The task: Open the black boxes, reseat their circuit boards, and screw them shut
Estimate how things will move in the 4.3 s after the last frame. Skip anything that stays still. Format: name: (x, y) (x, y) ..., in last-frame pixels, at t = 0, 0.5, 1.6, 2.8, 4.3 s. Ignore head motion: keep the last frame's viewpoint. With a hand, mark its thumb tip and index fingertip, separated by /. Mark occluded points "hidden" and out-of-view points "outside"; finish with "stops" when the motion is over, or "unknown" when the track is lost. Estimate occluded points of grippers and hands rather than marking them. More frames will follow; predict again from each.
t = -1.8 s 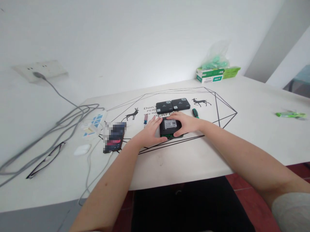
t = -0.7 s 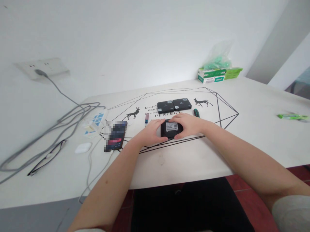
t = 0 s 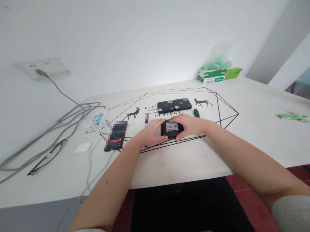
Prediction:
black box cover with white label: (171, 128) (171, 128) (168, 125) (169, 125) (168, 122)
left hand: (167, 138)/(165, 121) (168, 139)/(166, 122) (166, 125)/(162, 120) (164, 120)/(158, 122) (167, 126)/(162, 121)
right hand: (176, 142)/(168, 124) (176, 142)/(166, 121) (173, 139)/(165, 114) (174, 116)/(176, 117) (173, 124)/(172, 121)

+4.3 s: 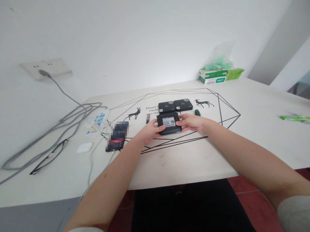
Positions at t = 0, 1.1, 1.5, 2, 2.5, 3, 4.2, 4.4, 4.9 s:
black box cover with white label: (169, 122) (172, 126) stops
green and black screwdriver: (198, 113) (198, 113) (198, 113) (197, 117) (174, 112) (170, 117) (180, 111) stops
left hand: (168, 126)/(163, 121) (162, 122)/(162, 124) (153, 125)/(149, 116) (150, 125)/(147, 117) (156, 126)/(151, 121) (156, 126)/(151, 122) (159, 123)/(162, 121) (160, 124)/(163, 123) (161, 125)/(165, 123)
right hand: (174, 125)/(173, 122) (172, 118)/(175, 122) (175, 120)/(181, 125) (191, 115)/(195, 113) (176, 110)/(181, 109) (172, 119)/(174, 114) (184, 109)/(184, 106) stops

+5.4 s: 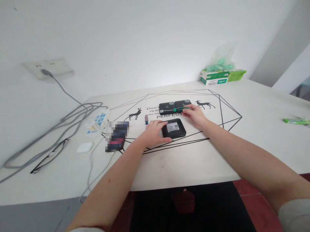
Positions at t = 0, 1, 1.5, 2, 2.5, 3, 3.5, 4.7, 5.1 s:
green and black screwdriver: (178, 110) (171, 116) (171, 114) (180, 113) (174, 118) (171, 119) (182, 114) stops
left hand: (170, 138)/(167, 123) (147, 121)/(146, 112) (148, 123)/(151, 121) (156, 123)/(161, 123) (154, 125)/(159, 126) (155, 125)/(158, 126) (160, 125)/(162, 126) (164, 129)/(165, 127) (166, 132)/(166, 127)
right hand: (181, 110)/(185, 108) (175, 117)/(175, 115) (175, 115)/(176, 112) (185, 109)/(184, 109) (177, 113)/(177, 112) (174, 114)/(175, 113) (184, 106)/(184, 107) stops

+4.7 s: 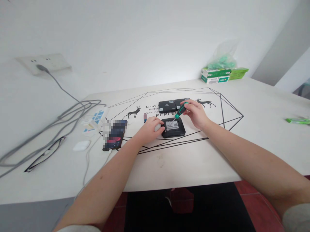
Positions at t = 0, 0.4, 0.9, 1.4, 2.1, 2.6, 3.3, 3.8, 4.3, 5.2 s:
green and black screwdriver: (180, 113) (180, 112) (180, 113) (180, 113) (180, 113) (179, 113) (180, 113) (182, 111) (184, 110) (167, 114)
left hand: (163, 128)/(164, 126) (165, 131)/(165, 126) (163, 131)/(166, 127) (162, 131)/(166, 129) (162, 131)/(165, 133) (162, 131)/(166, 132) (162, 130)/(165, 132) (167, 140)/(167, 127) (169, 138)/(169, 122) (149, 124)/(151, 120)
right hand: (184, 106)/(182, 105) (184, 105)/(182, 104) (184, 105)/(182, 104) (184, 106)/(181, 105) (184, 106)/(181, 105) (184, 106)/(181, 105) (184, 107)/(182, 106) (187, 104)/(185, 104) (189, 103)/(186, 103) (172, 114)/(172, 110)

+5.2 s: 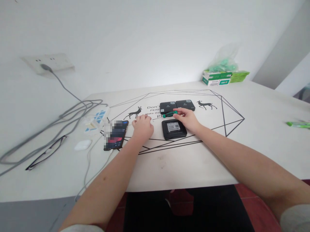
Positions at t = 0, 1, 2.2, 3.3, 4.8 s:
green and black screwdriver: (168, 115) (193, 108) (193, 108) (194, 107) (181, 108)
left hand: (150, 125)/(153, 120) (175, 139)/(173, 120) (178, 139)/(177, 122) (178, 143)/(178, 126) (175, 144)/(171, 122)
right hand: (173, 115)/(173, 111) (199, 102)/(197, 102) (198, 103)/(195, 102) (200, 101)/(198, 100) (176, 102)/(179, 100)

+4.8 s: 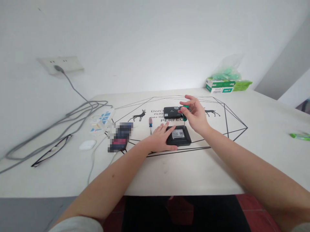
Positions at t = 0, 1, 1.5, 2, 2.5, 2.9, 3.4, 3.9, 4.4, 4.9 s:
left hand: (177, 150)/(174, 127) (180, 150)/(167, 125) stops
right hand: (181, 109)/(183, 106) (192, 107)/(189, 106) (190, 108)/(189, 107) (186, 112)/(189, 107) (188, 109)/(191, 107) (184, 111)/(187, 107) (187, 109)/(191, 107) (189, 108)/(185, 107) (186, 110)/(186, 105) (185, 110)/(192, 106)

